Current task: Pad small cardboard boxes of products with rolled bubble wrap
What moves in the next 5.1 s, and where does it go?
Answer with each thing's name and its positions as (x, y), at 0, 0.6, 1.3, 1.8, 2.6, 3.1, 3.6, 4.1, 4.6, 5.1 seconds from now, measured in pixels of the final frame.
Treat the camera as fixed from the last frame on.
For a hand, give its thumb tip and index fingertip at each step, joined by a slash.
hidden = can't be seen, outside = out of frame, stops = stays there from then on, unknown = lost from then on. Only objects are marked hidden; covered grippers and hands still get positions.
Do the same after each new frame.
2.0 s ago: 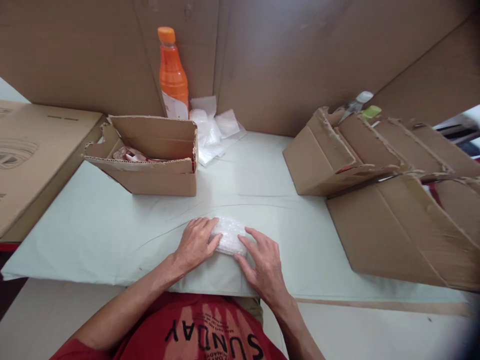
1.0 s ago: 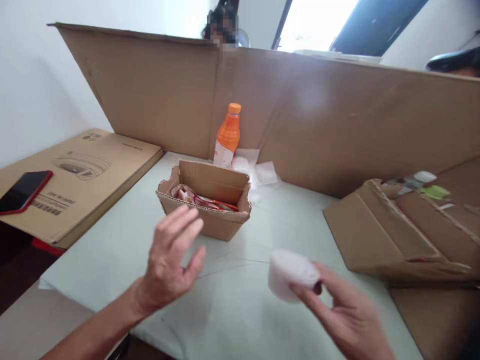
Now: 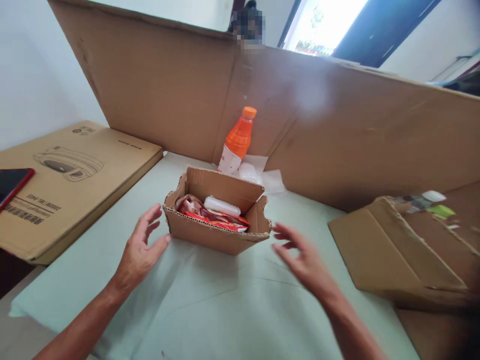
small cardboard box with red and brown snack packets: (216, 213) (284, 267) (241, 242) (175, 210) (151, 162) (138, 137) stops
small cardboard box with bright red snack packets: (386, 250) (386, 250) (386, 250) (386, 250) (386, 250) (386, 250) (386, 250) (390, 253) (305, 313) (282, 283)
piece of bubble wrap: (222, 207) (277, 252) (237, 229) (177, 199) hidden hidden hidden hidden hidden hidden
left hand: (169, 232)/(159, 205) (227, 292)/(221, 256) (198, 290)/(182, 230) (155, 253)/(120, 218) unknown
right hand: (274, 240)/(272, 224) (303, 305)/(301, 302) (266, 285)/(270, 259) (207, 225)/(213, 202) (182, 221)/(176, 209) (176, 224)/(172, 218) (206, 302)/(204, 291) (432, 280)/(431, 274) outside (352, 349)/(322, 320)

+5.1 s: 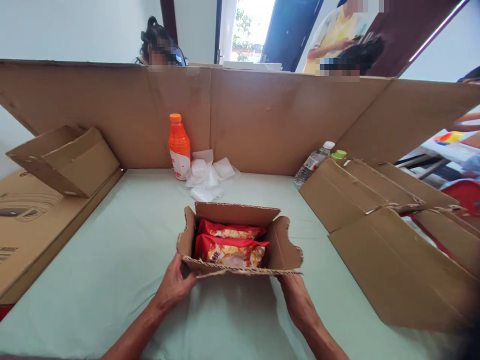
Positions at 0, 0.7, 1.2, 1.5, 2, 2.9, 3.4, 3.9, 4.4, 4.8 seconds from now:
small cardboard box with bright red snack packets: (239, 243) (196, 219) (188, 213) (180, 212) (181, 201) stops
piece of bubble wrap: (206, 192) (208, 182) (249, 183) (251, 208) (251, 208) (240, 263) (242, 259) (234, 277) (231, 267) (221, 281)
left hand: (197, 268)/(196, 255) (167, 239)/(165, 233) (167, 237)/(162, 234) (164, 239)/(157, 233) (167, 231)/(158, 222) (224, 280)/(226, 257) (228, 269)/(229, 247) (223, 289)/(229, 265) (213, 275)/(206, 252) (219, 287)/(210, 253)
right hand: (279, 265)/(265, 257) (214, 178)/(207, 179) (253, 199)/(255, 196) (250, 251)/(247, 243) (230, 239)/(226, 221) (256, 284)/(249, 277) (244, 287)/(234, 279) (247, 299)/(242, 279) (239, 283)/(231, 272) (233, 300)/(231, 273)

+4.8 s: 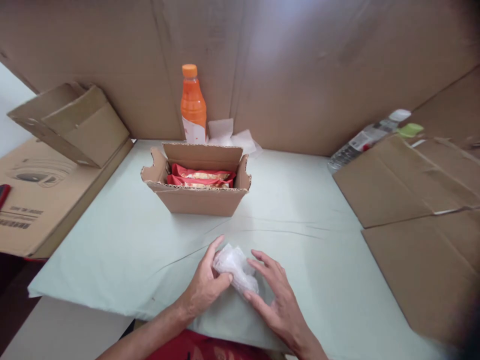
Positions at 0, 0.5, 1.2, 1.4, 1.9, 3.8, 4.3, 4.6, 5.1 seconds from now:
small cardboard box with bright red snack packets: (199, 180) (199, 180) (195, 179) (196, 180) (198, 174) outside (43, 182) (70, 174) (70, 174)
piece of bubble wrap: (235, 268) (264, 229) (208, 192) (203, 195) (210, 189) hidden hidden hidden hidden
left hand: (234, 275)/(225, 237) (183, 213)/(177, 184) (169, 204)/(177, 182) (170, 203)/(178, 182) (157, 205)/(130, 177) (26, 235)/outside unknown
right hand: (247, 288)/(246, 261) (267, 239)/(267, 231) (222, 189)/(223, 192) (214, 190)/(214, 197) (266, 185)/(259, 178) (156, 221)/(146, 201) (167, 223)/(157, 211) (152, 247)/(150, 234) (307, 254)/(302, 239)

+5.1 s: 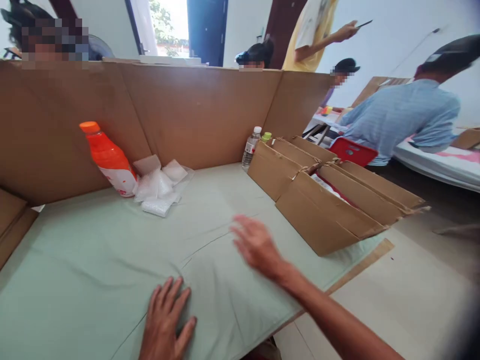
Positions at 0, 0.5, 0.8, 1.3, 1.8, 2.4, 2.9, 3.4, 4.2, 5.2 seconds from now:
small cardboard box with white and blue snack packets: (330, 212) (320, 211) (257, 242) (202, 262) (160, 222) (162, 220) (155, 221) (150, 222) (145, 221) (145, 221)
piece of bubble wrap: (175, 171) (175, 171) (175, 171) (175, 171) (175, 171) (177, 170) (202, 169) (220, 197) (217, 264) (217, 252)
piece of bubble wrap: hidden hidden hidden hidden hidden hidden (180, 173) (215, 178) stops
left hand: (186, 314)/(189, 292) (209, 355)/(214, 319) (165, 323)/(165, 290) (164, 319)/(150, 281) (143, 262)/(138, 251) (140, 258)/(134, 258) (140, 257)/(131, 253) (137, 256)/(128, 247) (203, 318)/(216, 311) (202, 281)/(208, 274)
right hand: (239, 241)/(233, 231) (312, 207)/(314, 206) (265, 261)/(257, 262) (248, 244)/(240, 236) (198, 216)/(189, 216) (181, 169)/(181, 170) (210, 170)/(211, 169) (231, 208)/(229, 204) (240, 337)/(222, 312) (253, 270)/(245, 261)

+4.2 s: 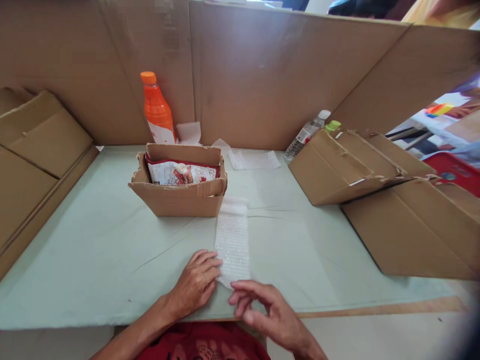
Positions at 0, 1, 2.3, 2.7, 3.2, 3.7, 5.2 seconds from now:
piece of bubble wrap: (233, 241) (235, 230) (232, 249) (235, 248) (229, 245) (228, 271) (180, 185)
left hand: (210, 278)/(222, 277) (216, 249)/(223, 246) (217, 275)/(226, 259) (220, 270)/(227, 252) (213, 255)/(208, 234) (220, 277)/(222, 240) (149, 206)/(140, 188)
right hand: (243, 307)/(230, 281) (269, 260)/(263, 249) (238, 280)/(230, 269) (239, 273)/(232, 264) (237, 264)/(232, 253) (235, 278)/(233, 264) (237, 175)/(240, 172)

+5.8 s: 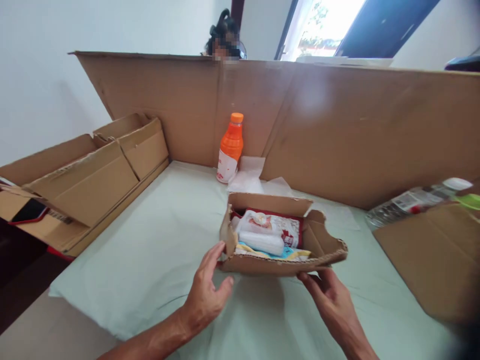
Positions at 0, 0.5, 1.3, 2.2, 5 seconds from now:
small cardboard box with white and blue snack packets: (277, 238) (170, 181) (166, 161) stops
small cardboard box with purple and white packs: (435, 260) (435, 260) (435, 260) (435, 260) (313, 308)
piece of bubble wrap: (260, 241) (165, 183) hidden hidden hidden
left hand: (225, 278)/(222, 245) (176, 230)/(166, 211) (174, 196)/(170, 185) (185, 225)/(183, 218) (275, 282)/(271, 243)

